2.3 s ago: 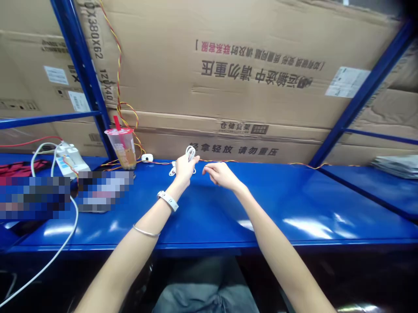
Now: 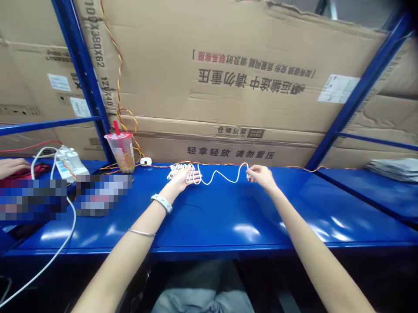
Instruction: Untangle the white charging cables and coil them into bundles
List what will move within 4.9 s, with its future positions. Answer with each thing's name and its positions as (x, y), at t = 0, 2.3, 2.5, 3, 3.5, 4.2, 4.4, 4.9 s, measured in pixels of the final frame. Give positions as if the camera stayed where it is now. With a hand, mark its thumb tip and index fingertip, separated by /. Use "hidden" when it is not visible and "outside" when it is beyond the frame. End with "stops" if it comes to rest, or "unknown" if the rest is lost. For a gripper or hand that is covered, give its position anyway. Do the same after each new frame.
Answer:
white charging cable: (219, 175) (243, 184) stops
white charging cable: hidden hidden hidden (191, 171) (189, 166) (197, 161) (199, 161) (201, 163)
left hand: (192, 166)/(197, 169) (185, 171)/(188, 170) (188, 175)/(190, 173) (189, 176)/(195, 178) (187, 166)/(187, 162) (203, 169)/(201, 163) (201, 169)/(199, 163) (197, 167)/(197, 167)
right hand: (247, 172)/(247, 174) (296, 180)/(296, 177) (296, 171)/(295, 164) (198, 169)/(198, 173) (191, 167)/(190, 168) (197, 165)/(198, 164) (198, 165)/(197, 164) (199, 167)/(202, 151)

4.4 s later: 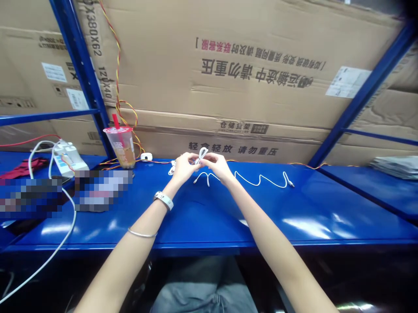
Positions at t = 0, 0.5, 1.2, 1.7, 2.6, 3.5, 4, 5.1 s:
white charging cable: (201, 156) (203, 158) (205, 167) (200, 158) (198, 160) (190, 156) (185, 153) (182, 173)
black twist tie: hidden hidden (203, 163) (202, 164) (204, 165) (203, 159) (204, 159) (198, 193)
left hand: (203, 164)/(201, 158) (199, 163)/(199, 163) (201, 165)/(205, 167) (198, 165)/(200, 160) (205, 169)/(203, 162) unknown
right hand: (200, 160)/(200, 159) (201, 163)/(204, 146) (207, 163)/(206, 166) (202, 163)/(203, 167) (206, 165)/(208, 170) (205, 154)/(205, 158) (214, 148)/(213, 153) (207, 195)/(209, 199)

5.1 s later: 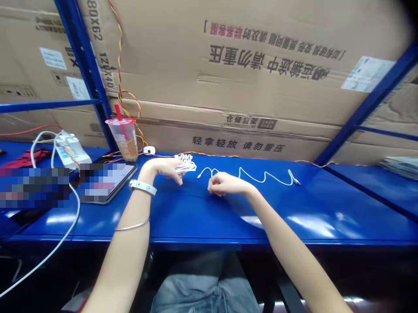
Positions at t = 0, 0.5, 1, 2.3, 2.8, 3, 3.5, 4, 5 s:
white charging cable: (186, 168) (192, 174) hidden (216, 162) (219, 163) (219, 163) (219, 166) (233, 166) (245, 168)
left hand: (182, 184)/(182, 176) (185, 189)/(186, 184) unknown
right hand: (212, 190)/(213, 195) (218, 193)/(216, 198) (213, 199)/(218, 201) (216, 163)/(225, 155) (219, 161)/(220, 160) (221, 159)/(221, 158) (225, 165)/(223, 163) (250, 162)/(243, 159) (332, 164)/(335, 159)

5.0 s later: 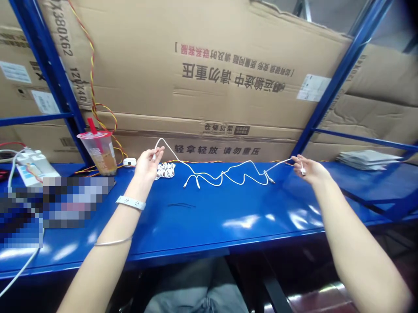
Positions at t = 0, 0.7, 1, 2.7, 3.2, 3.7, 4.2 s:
white charging cable: hidden hidden hidden hidden (172, 168) (179, 163) (168, 158)
left hand: (157, 153)/(153, 152) (187, 172)/(191, 172) (185, 157)/(188, 160) (170, 168)/(170, 170) (172, 175)/(176, 169) (172, 166)/(173, 164) (167, 162)/(164, 158)
right hand: (297, 163)/(298, 158) (275, 180)/(271, 174) (256, 175)/(254, 172) unknown

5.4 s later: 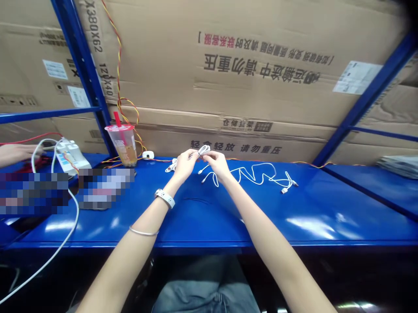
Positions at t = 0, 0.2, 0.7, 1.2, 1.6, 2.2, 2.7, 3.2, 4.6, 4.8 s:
white charging cable: (203, 151) (198, 154) (173, 143) (192, 151) (194, 167) (191, 169) (199, 163) (209, 166) (245, 172) (247, 177)
black twist tie: (201, 155) (202, 156) (198, 157) (206, 157) (206, 179) (200, 197) stops
left hand: (198, 154)/(202, 155) (197, 154)/(200, 155) (186, 142)/(180, 146) (202, 154)/(201, 157) (197, 180)/(188, 181) (198, 180)/(186, 180) (198, 153)/(207, 163) (209, 161)/(216, 162) (208, 163)/(210, 162) (211, 170)/(209, 166)
right hand: (203, 156)/(200, 156) (204, 158)/(202, 159) (213, 157)/(210, 159) (210, 153)/(210, 154) (210, 180)/(212, 182) (208, 196)/(208, 199) (205, 179)/(206, 183) (212, 168)/(211, 167) (297, 172)/(296, 173) (292, 180)/(291, 181)

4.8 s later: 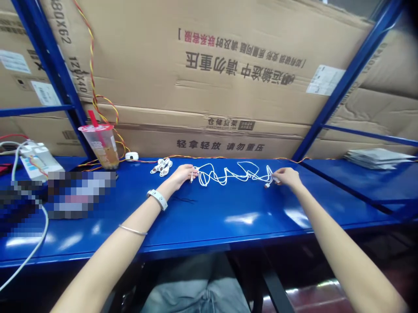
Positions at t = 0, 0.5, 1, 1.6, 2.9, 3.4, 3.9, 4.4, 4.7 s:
white charging cable: hidden hidden (167, 163) (193, 158) (178, 162) (177, 157) (180, 170) (177, 177) (175, 181)
black twist tie: hidden hidden hidden (190, 161) (193, 159) (193, 167) (188, 181) (185, 190) (184, 195)
left hand: (196, 169)/(196, 166) (170, 162)/(174, 162) (167, 168)/(165, 168) (193, 165)/(191, 162) (190, 155)/(190, 159) (188, 162)/(189, 166) (185, 184)/(182, 183) (179, 191)/(174, 189) (175, 195)/(170, 189)
right hand: (273, 176)/(272, 176) (265, 164)/(264, 160) (202, 162)/(200, 159) (190, 161)/(190, 163) (200, 159)/(199, 160) (198, 168)/(198, 171) (195, 182)/(194, 184) (190, 190)/(192, 192) (188, 195)/(195, 197)

